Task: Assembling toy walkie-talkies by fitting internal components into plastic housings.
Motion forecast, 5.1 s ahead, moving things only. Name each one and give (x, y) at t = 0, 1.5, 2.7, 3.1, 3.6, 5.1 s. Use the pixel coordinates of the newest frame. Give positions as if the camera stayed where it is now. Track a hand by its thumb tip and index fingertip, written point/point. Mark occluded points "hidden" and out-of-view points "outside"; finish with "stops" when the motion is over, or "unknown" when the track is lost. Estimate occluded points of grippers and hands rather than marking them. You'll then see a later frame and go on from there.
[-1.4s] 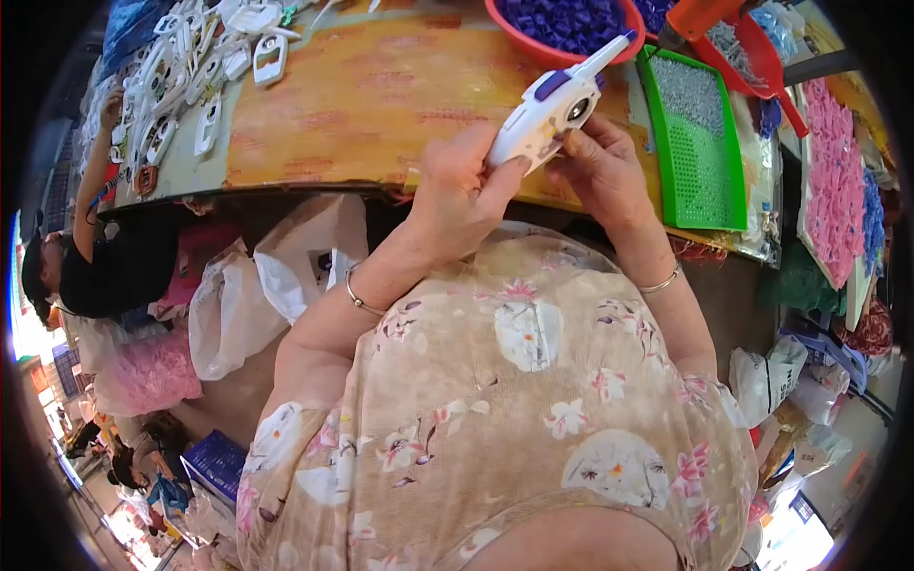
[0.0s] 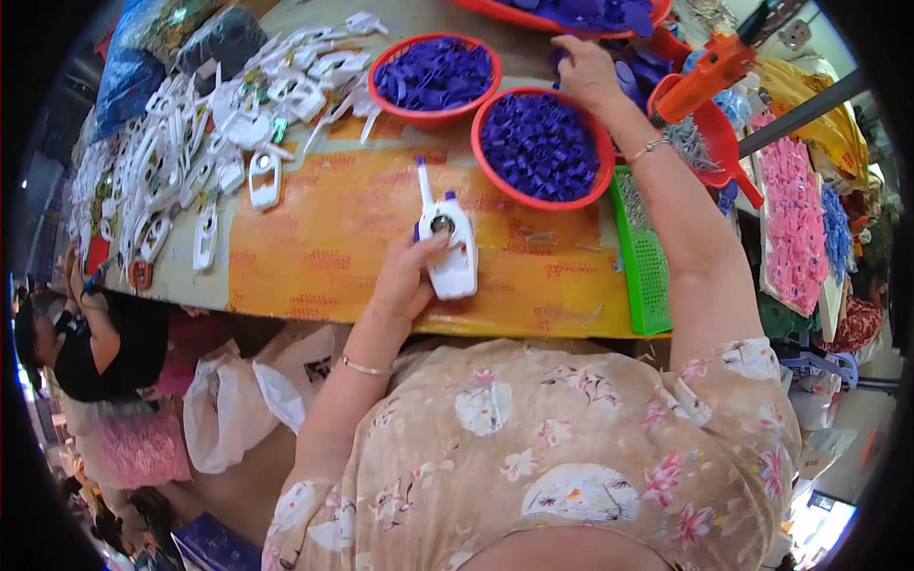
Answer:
white and purple toy walkie-talkie: (448, 246) (475, 267) (513, 265) (508, 277) (315, 272) (267, 282)
purple plastic cover: hidden (493, 270) (508, 277) (514, 275) (324, 270) hidden
left hand: (447, 236)/(453, 218) (473, 263)/(469, 222) (512, 314)/(501, 257) (502, 315)/(494, 288) (324, 300)/(312, 262) (211, 100)/(226, 85)
right hand: (568, 60)/(563, 37) (494, 293)/(501, 231) (526, 275)/(525, 242) (544, 272)/(521, 244) (515, 269)/(504, 248) (503, 287)/(496, 273)

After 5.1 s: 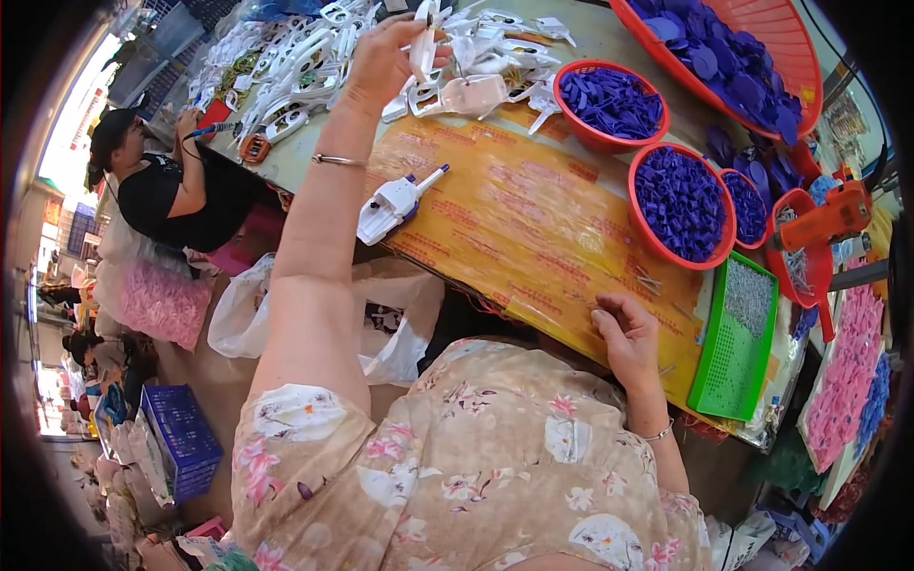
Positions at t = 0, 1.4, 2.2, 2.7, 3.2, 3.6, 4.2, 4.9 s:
white front shell with speaker: (424, 46) (529, 261) (593, 312) (555, 306) (559, 315) (566, 296) (654, 293) (697, 308)
white back housing: (471, 94) (640, 297) (620, 290) (628, 262) (612, 265) (602, 243) (591, 243) (601, 261)
small green circuit board: hidden (599, 292) (628, 330) (598, 317) (606, 321) (611, 299) (608, 310) (608, 324)
left hand: (415, 25)/(430, 21) (529, 249)/(560, 240) (635, 319)/(635, 270) (549, 245)/(595, 274) (573, 241)/(607, 280) (568, 229)/(596, 248) (577, 261)/(584, 216) (596, 274)/(615, 250)
right hand: (598, 314)/(597, 300) (648, 318)/(624, 302) (615, 310)/(610, 286) (626, 284)/(613, 261) (620, 292)/(603, 269) (629, 323)/(641, 296) (667, 334)/(664, 290) (694, 314)/(650, 286)

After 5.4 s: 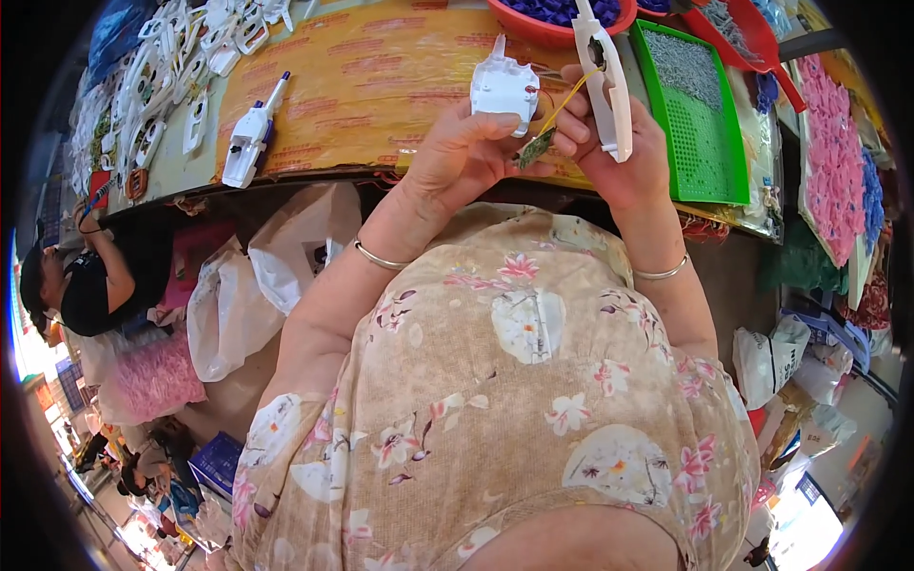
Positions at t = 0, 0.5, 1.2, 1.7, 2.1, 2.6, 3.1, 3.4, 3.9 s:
white front shell with speaker: (606, 83) (584, 147) stops
white back housing: (503, 94) (457, 52) (481, 61) (506, 85) (506, 82) (508, 98) (517, 85) (520, 108) (510, 101)
small green circuit board: (536, 148) (505, 116) (537, 123) (525, 107) (526, 120) (552, 92) (551, 93) (541, 108) (568, 82)
left hand: (515, 119)/(534, 94) (494, 102)/(491, 67) (494, 110)/(503, 78) (505, 97)/(520, 81) (504, 98)/(521, 85) (489, 88)/(520, 89) (508, 112)/(513, 75) (518, 127)/(523, 78) (508, 107)/(514, 70)
right hand: (610, 87)/(562, 69) (620, 95)/(625, 74) (563, 108)/(547, 83) (541, 113)/(541, 82) (551, 109)/(545, 94) (569, 85)/(563, 78) (577, 91)/(577, 86) (568, 99)/(571, 94) (588, 85)/(586, 87)

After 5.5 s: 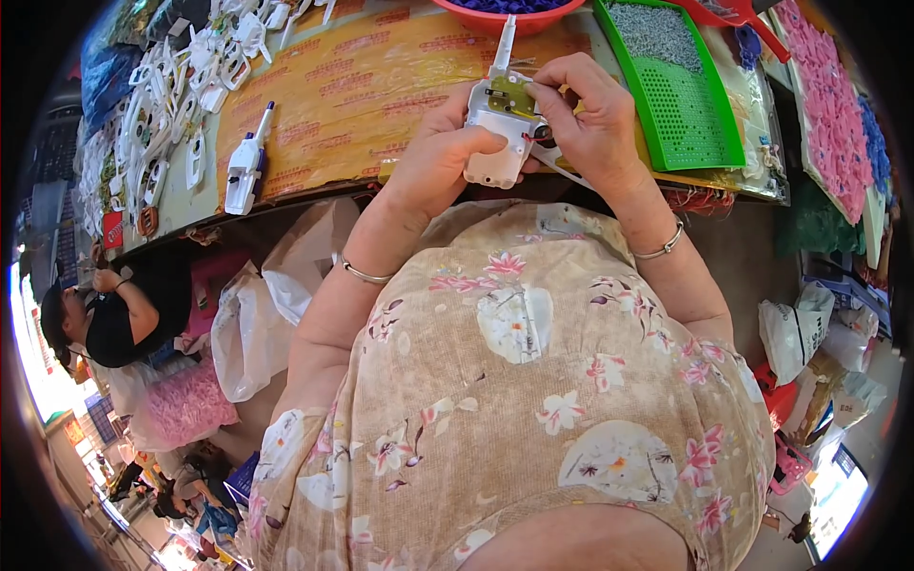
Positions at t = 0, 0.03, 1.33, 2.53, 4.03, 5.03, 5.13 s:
small green circuit board: (511, 97) (511, 96) (502, 103) (494, 102) (501, 108) stops
left hand: (499, 134)/(509, 90) (500, 136)/(511, 92) (486, 112)/(507, 95) (485, 116)/(502, 95) (499, 133)/(510, 100) (488, 121)/(509, 97) (486, 122)/(507, 102)
right hand: (538, 88)/(544, 83) (538, 88)/(544, 83) (531, 99)/(538, 95) (525, 102)/(527, 90) (535, 106)/(526, 94) (529, 111)/(524, 98) (527, 113)/(523, 100)

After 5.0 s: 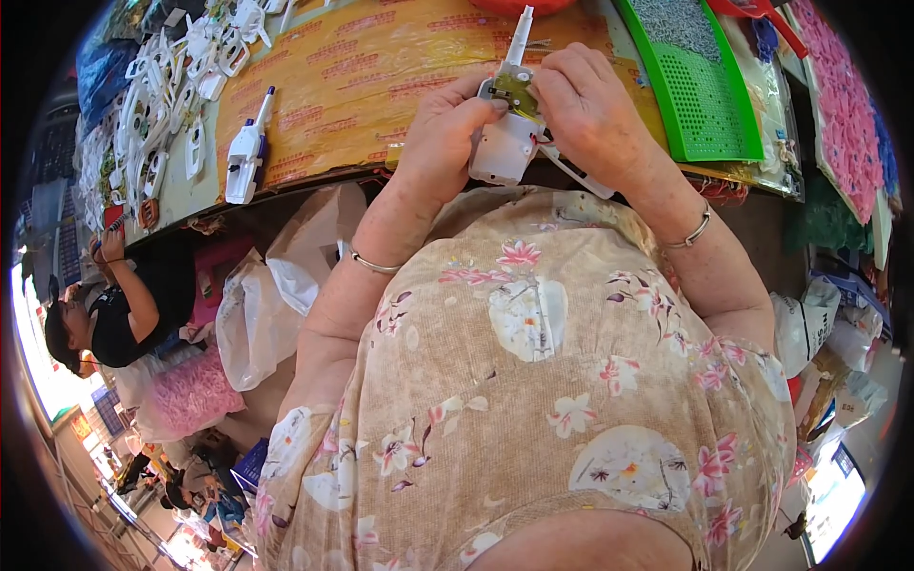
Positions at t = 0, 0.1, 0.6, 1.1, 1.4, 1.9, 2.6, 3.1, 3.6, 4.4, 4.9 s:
white back housing: (507, 130) (506, 129) (508, 137) (511, 134) (513, 134) (514, 143) (508, 143) (510, 137) (512, 122) (512, 120) (508, 109)
small green circuit board: (514, 94) (513, 95) (511, 101) (512, 100) (512, 100) (520, 107) (514, 103) (510, 99) (508, 87) (509, 88) (502, 77)
orange electric screwdriver: hidden hidden hidden hidden hidden hidden hidden hidden hidden outside (738, 33)
left hand: (503, 105)/(525, 80) (500, 105)/(522, 85) (497, 107)/(518, 94) (499, 111)/(522, 92) (499, 109)/(524, 89) (504, 113)/(523, 105) (507, 108)/(528, 93) (514, 101)/(529, 85) (514, 90)/(524, 79) (511, 89)/(524, 79) (501, 77)/(514, 73)
right hand: (545, 95)/(541, 81) (543, 97)/(540, 83) (542, 94)/(544, 85) (544, 98)/(546, 89) (545, 97)/(547, 88) (554, 102)/(558, 94) (544, 99)/(549, 90) (577, 78)/(577, 66) unknown

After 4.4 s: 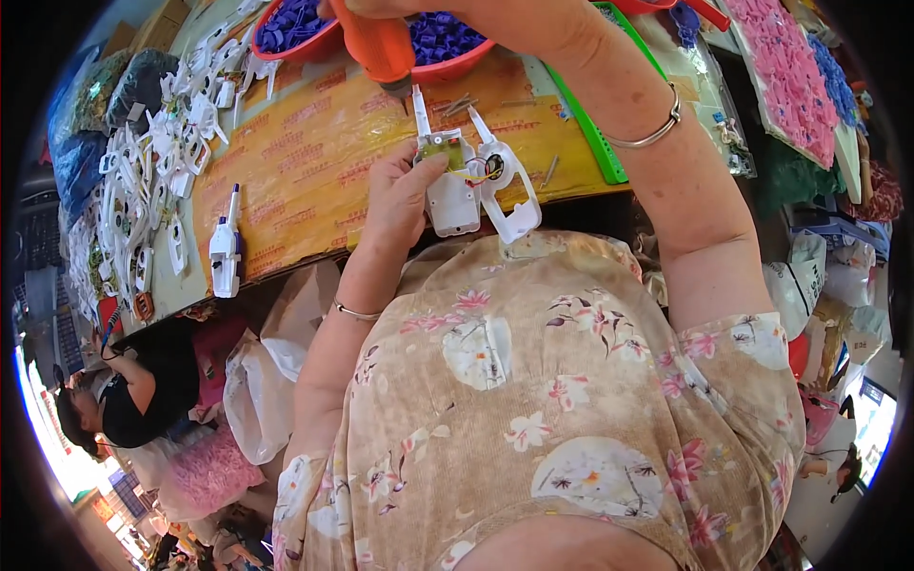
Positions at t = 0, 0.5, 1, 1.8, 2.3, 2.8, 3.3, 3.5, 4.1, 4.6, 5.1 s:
orange electric screwdriver: (377, 37) (637, 40) (632, 38) (619, 41) (617, 40) (630, 34) (538, 36) (527, 34) stops
left hand: (443, 155)/(453, 141) (433, 145)/(445, 137) (443, 150)/(453, 142) (441, 149)/(450, 143) (441, 150)/(449, 142) (445, 147)/(457, 140) (454, 146)/(465, 141) stops
right hand: outside outside outside (607, 2)/(613, 4) (595, 3)/(607, 10) outside (430, 79)/(464, 37) (418, 81)/(451, 31) (430, 87)/(462, 43) (419, 63)/(456, 17) (424, 68)/(461, 30)

